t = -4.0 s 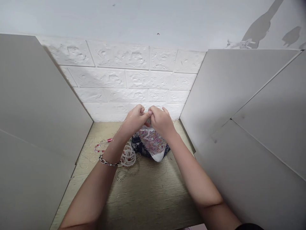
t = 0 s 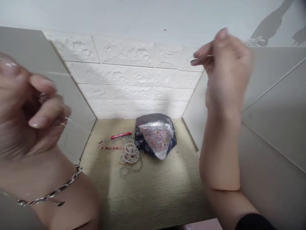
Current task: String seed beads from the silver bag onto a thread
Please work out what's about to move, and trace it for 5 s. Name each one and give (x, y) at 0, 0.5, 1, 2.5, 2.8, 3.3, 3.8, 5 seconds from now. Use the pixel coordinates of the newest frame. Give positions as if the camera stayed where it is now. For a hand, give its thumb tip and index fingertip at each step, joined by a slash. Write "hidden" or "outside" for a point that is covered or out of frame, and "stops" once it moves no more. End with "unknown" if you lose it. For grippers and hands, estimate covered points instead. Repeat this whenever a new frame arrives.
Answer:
long strand of white, clear and red beads: (130, 153) (130, 153) (130, 153) (130, 153) (130, 153) (130, 153) (130, 153) (137, 152)

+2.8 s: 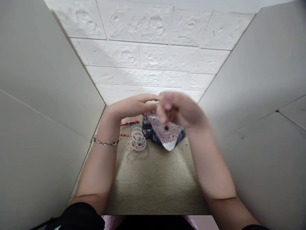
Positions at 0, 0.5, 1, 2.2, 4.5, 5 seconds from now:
long strand of white, clear and red beads: (137, 141) (137, 141) (137, 141) (144, 140) (146, 129) (152, 129)
left hand: (160, 108)/(167, 104) (168, 116)/(166, 125) (161, 82)/(167, 88) (159, 121)/(161, 122) (132, 140)/(126, 143) (135, 136)/(134, 142)
right hand: (159, 96)/(163, 109) (201, 80)/(198, 77) (162, 125)/(166, 121) unknown

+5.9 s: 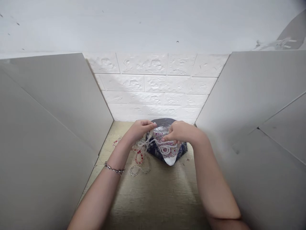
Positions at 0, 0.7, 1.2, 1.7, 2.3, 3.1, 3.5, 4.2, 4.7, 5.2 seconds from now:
long strand of white, clear and red beads: (155, 143) (157, 139) (161, 139) (163, 139) (160, 139) (162, 138) (162, 138) (162, 142) (163, 139) (165, 140)
left hand: (158, 124)/(155, 129) (159, 118)/(160, 122) (162, 135)/(161, 139) (155, 127)/(152, 135) (155, 118)/(157, 124) (158, 128)/(163, 128) (155, 131)/(153, 137) (160, 127)/(157, 134) (148, 135)/(149, 138) (149, 125)/(147, 131)
right hand: (164, 141)/(173, 141) (157, 125)/(159, 130) (179, 99)/(174, 101) (192, 97)/(191, 102) (171, 136)/(169, 127) (162, 109)/(158, 112) (173, 109)/(170, 114) (156, 134)/(157, 131) (172, 107)/(171, 114) (171, 126)/(175, 131)

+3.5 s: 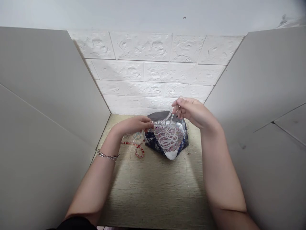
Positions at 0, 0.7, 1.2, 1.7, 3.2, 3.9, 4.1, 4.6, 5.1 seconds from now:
long strand of white, clear and red beads: (164, 133) (163, 138) (165, 134) (166, 135) (165, 136) (164, 136) (164, 137) (164, 140) (162, 140)
left hand: (156, 126)/(153, 132) (161, 122)/(157, 129) (148, 130)/(149, 133) (148, 119)/(146, 126) (139, 130)/(143, 135) (148, 128)/(146, 135) (145, 130)/(144, 133) (150, 123)/(142, 128) (146, 115)/(140, 122)
right hand: (176, 101)/(173, 107) (157, 129)/(158, 125) (176, 98)/(174, 107) (173, 120)/(177, 125) (187, 110)/(187, 114) (184, 115)/(183, 118) (182, 117)/(182, 119) (164, 126)/(164, 124) (147, 120)/(152, 127)

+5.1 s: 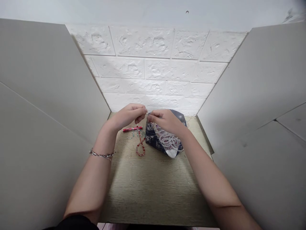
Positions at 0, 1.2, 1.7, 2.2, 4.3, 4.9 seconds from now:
long strand of white, clear and red beads: (164, 137) (164, 129) (167, 124) (168, 127) (166, 133) (164, 134)
left hand: (147, 112)/(141, 120) (116, 84)/(111, 96) (130, 89)/(125, 99) (141, 102)/(139, 109) (134, 114)/(136, 116) (129, 113)/(139, 109)
right hand: (148, 117)/(152, 125) (179, 92)/(172, 103) unknown

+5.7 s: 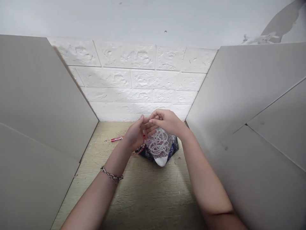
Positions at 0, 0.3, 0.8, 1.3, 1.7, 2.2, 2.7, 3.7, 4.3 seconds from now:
long strand of white, clear and red beads: (156, 141) (156, 141) (154, 139) (153, 144) (151, 143) (147, 140) (146, 136) (147, 139) (140, 137)
left hand: (144, 116)/(156, 116) (129, 104)/(144, 102) (134, 106)/(145, 103) (146, 116)/(156, 117) (147, 115)/(150, 120) (131, 103)/(134, 113) (123, 99)/(135, 101) (138, 109)/(144, 111) (122, 98)/(127, 101)
right hand: (152, 122)/(151, 121) (155, 130)/(151, 120) (163, 113)/(162, 120) (152, 137)/(143, 130) (152, 136)/(151, 133) (157, 123)/(157, 125) (160, 107)/(159, 117) (151, 135)/(151, 132) (161, 126)/(162, 127)

